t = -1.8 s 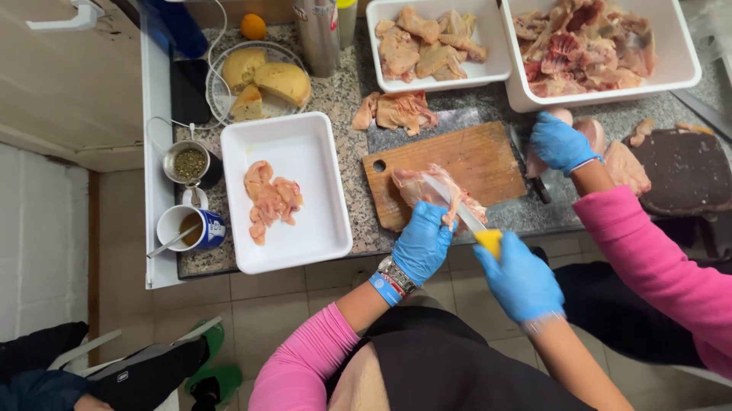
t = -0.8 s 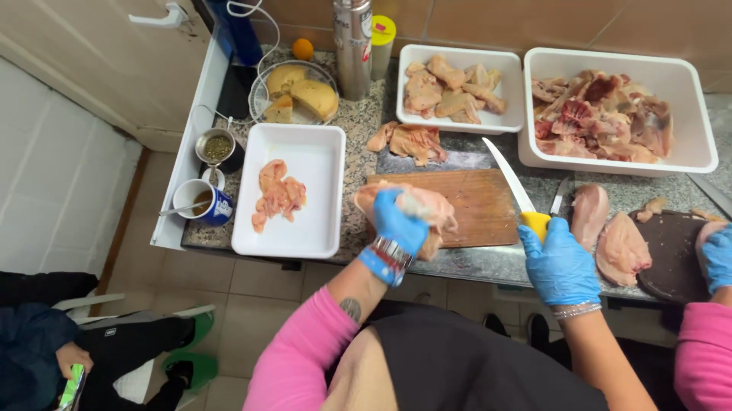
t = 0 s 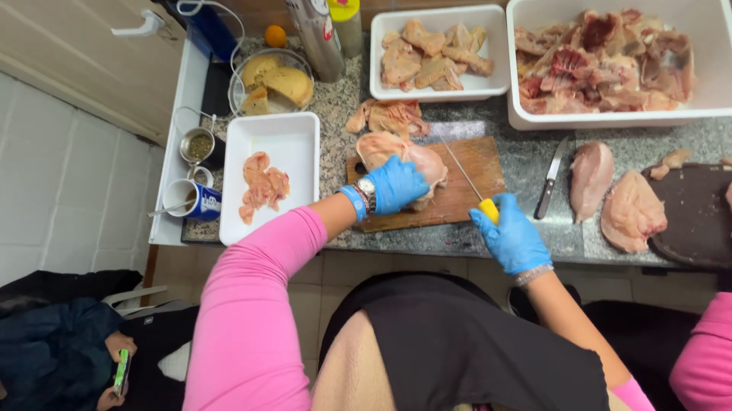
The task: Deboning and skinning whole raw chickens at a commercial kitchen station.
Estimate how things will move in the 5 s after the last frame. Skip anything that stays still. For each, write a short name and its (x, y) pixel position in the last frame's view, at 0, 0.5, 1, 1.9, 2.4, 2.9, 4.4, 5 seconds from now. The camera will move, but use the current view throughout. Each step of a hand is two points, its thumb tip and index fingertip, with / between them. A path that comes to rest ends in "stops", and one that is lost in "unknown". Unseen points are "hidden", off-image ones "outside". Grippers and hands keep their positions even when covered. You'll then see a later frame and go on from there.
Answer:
yellow-handled boning knife: (483, 201) (452, 197) (447, 203) (435, 145) (426, 157) (443, 162) (442, 157) (438, 206)
whole chicken breast: (403, 166) (400, 190) (408, 188) (395, 172) (398, 163) (414, 169) (428, 193) (421, 190)
piece of chicken skin: hidden hidden hidden (391, 168) (398, 158) (409, 160) (425, 165) (421, 162)
left hand: (411, 196)/(422, 192) (422, 172)/(427, 167) (432, 164)/(428, 163) (413, 212)/(390, 194) (405, 181)/(405, 179) (426, 187)/(428, 179) (425, 170)/(434, 157) (423, 163)/(424, 154)
right hand: (474, 216)/(497, 202) (447, 206)/(461, 204) (441, 209)/(452, 219) (426, 171)/(435, 165) (412, 199)/(431, 165) (427, 200)/(452, 164) (438, 165)/(445, 160) (434, 208)/(450, 223)

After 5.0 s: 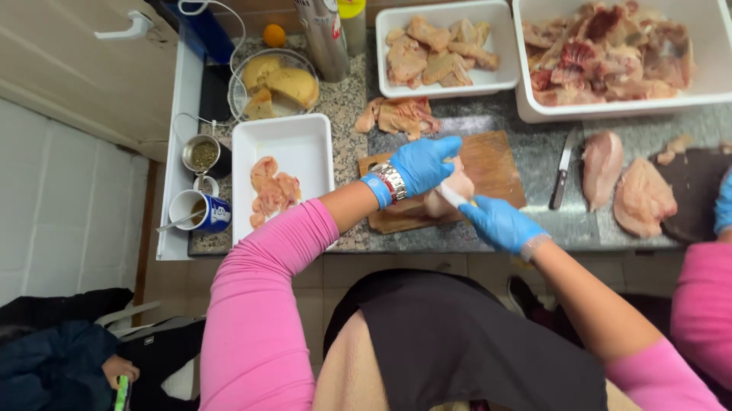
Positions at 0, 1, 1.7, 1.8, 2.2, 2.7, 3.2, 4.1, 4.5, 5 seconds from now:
yellow-handled boning knife: (464, 204) (415, 160) (455, 183) (465, 174) (483, 160) (472, 234) (454, 217) (441, 248) (454, 229) (560, 194)
whole chicken breast: (447, 190) (417, 194) (428, 191) (431, 190) (454, 152) (454, 161) (444, 173) (440, 177) stops
piece of chicken skin: (446, 161) (374, 236) (399, 246) (407, 245) (437, 213) (431, 226) (428, 232) (371, 222) (400, 124) (403, 118)
left hand: (449, 162)/(449, 153) (362, 253)/(359, 250) (403, 228)/(399, 233) (411, 229)/(414, 226) (433, 192)/(443, 192) (427, 209)/(426, 213) (427, 225)/(426, 234) (378, 220)/(360, 228) (399, 131)/(402, 129) (465, 95)/(462, 96)
right hand: (462, 207)/(475, 221) (413, 175)/(423, 164) (439, 207)/(462, 185) (450, 198)/(469, 178) (475, 181)/(490, 159) (475, 245)/(497, 244) (452, 223)/(472, 224) (444, 263)/(454, 260) (452, 246)/(456, 246) (551, 209)/(569, 209)

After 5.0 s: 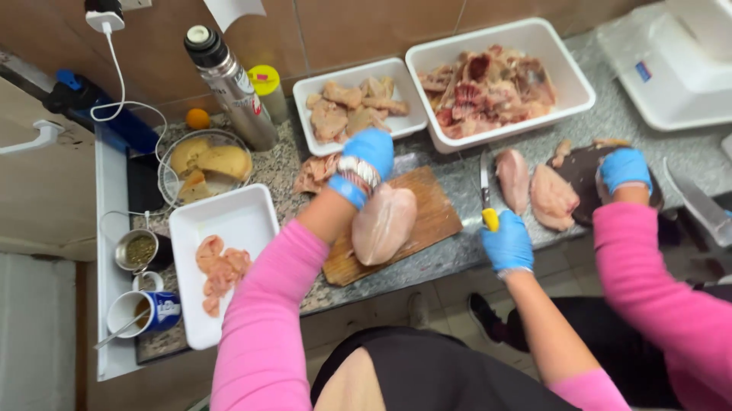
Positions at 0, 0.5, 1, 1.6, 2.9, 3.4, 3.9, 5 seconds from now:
yellow-handled boning knife: (488, 211) (486, 213) (448, 189) (408, 226) (422, 163) (420, 148) (394, 236) (426, 148)
small black-handled knife: (485, 186) (450, 207) (405, 206) (358, 156) (383, 164) (373, 166) (326, 155) (372, 191)
left hand: (386, 145)/(384, 146) (460, 222)/(459, 233) (398, 219)/(403, 227) (354, 175)/(358, 175) (365, 180)/(364, 179) (366, 183)/(361, 190) (320, 175)/(318, 177) (365, 215)/(360, 216)
right hand: (485, 226)/(499, 223) (457, 236)/(460, 235) (446, 198)/(452, 194) (411, 216)/(413, 219) (421, 158)/(420, 177) (420, 149)/(421, 159) (406, 226)/(405, 226) (425, 157)/(427, 158)

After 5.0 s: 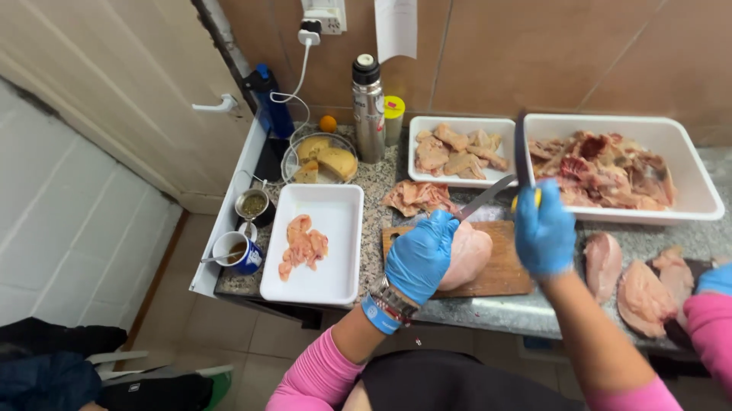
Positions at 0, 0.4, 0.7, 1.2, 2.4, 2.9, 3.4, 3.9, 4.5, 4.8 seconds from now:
yellow-handled boning knife: (526, 191) (505, 233) (523, 216) (504, 229) (580, 290) (541, 288) (533, 300) (522, 269) (520, 245) (534, 266)
small black-handled knife: (463, 213) (463, 216) (467, 216) (464, 220) (528, 258) stops
left hand: (453, 227)/(448, 228) (451, 226)/(450, 224) (445, 226)/(442, 228) (453, 232)/(459, 221) (543, 284)/(539, 279) (486, 251)/(492, 234) (481, 245)/(479, 232) (481, 230)/(465, 220) (484, 229)/(474, 220) (475, 232)/(473, 223)
right hand: (523, 197)/(525, 200) (511, 237)/(498, 254) (520, 217)/(520, 229) (512, 220)/(498, 237) (571, 285)/(569, 296) (523, 303)/(534, 297) (529, 311)/(526, 313) (518, 277)/(519, 289) (514, 252)/(516, 263) (531, 272)/(533, 283)

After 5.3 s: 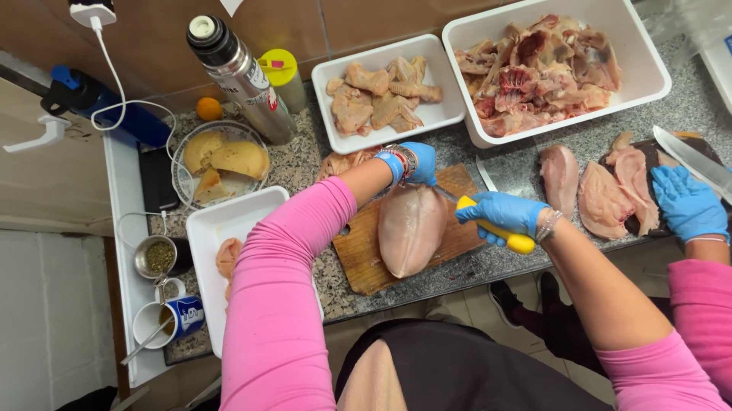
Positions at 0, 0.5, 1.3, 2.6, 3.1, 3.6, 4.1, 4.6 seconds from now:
yellow-handled boning knife: (460, 203) (448, 208) (490, 256) (449, 251) (471, 219) (426, 257) (425, 256) (436, 260)
whole chicken breast: (412, 228) (409, 229) (409, 237) (410, 244) (393, 243) stops
left hand: (433, 184)/(419, 174) (432, 178)/(422, 174) (361, 177)/(366, 164) (428, 227)/(411, 196) (395, 253)/(370, 216) (395, 234)/(392, 210) stops
right hand: (460, 215)/(465, 221) (446, 222)/(453, 228) (486, 273)/(486, 275) (429, 271)/(432, 258) (478, 257)/(484, 220) (451, 283)/(426, 245) (440, 281)/(420, 244) (451, 275)/(432, 251)

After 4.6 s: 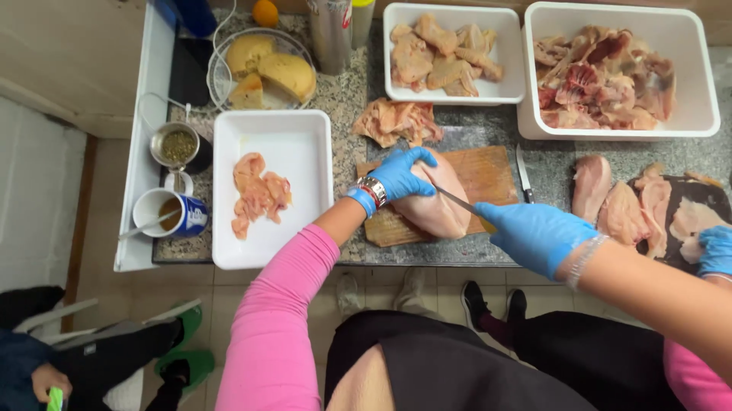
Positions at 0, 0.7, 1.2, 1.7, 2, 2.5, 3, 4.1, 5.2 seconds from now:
yellow-handled boning knife: (479, 213) (501, 273) (488, 215) (503, 179) (490, 239) (469, 227) (470, 239) (477, 276) (495, 231)
whole chicken breast: (433, 195) (436, 194) (421, 198) (441, 187) (440, 186) (435, 179) (439, 186) (449, 186) (452, 177)
left hand: (432, 189)/(431, 161) (434, 190)/(431, 163) (419, 220)/(384, 203) (459, 226)/(436, 197) (456, 231)/(422, 154) (449, 226)/(428, 169) (447, 222)/(433, 203) (435, 239)/(447, 208) (438, 236)/(442, 213)
right hand: (493, 231)/(476, 205) (520, 307)/(504, 265) (469, 241)/(474, 238) (504, 213)/(510, 164) (499, 270)/(485, 224) (483, 253)/(461, 211) (478, 266)/(457, 230) (476, 304)/(477, 267) (498, 251)/(494, 228)

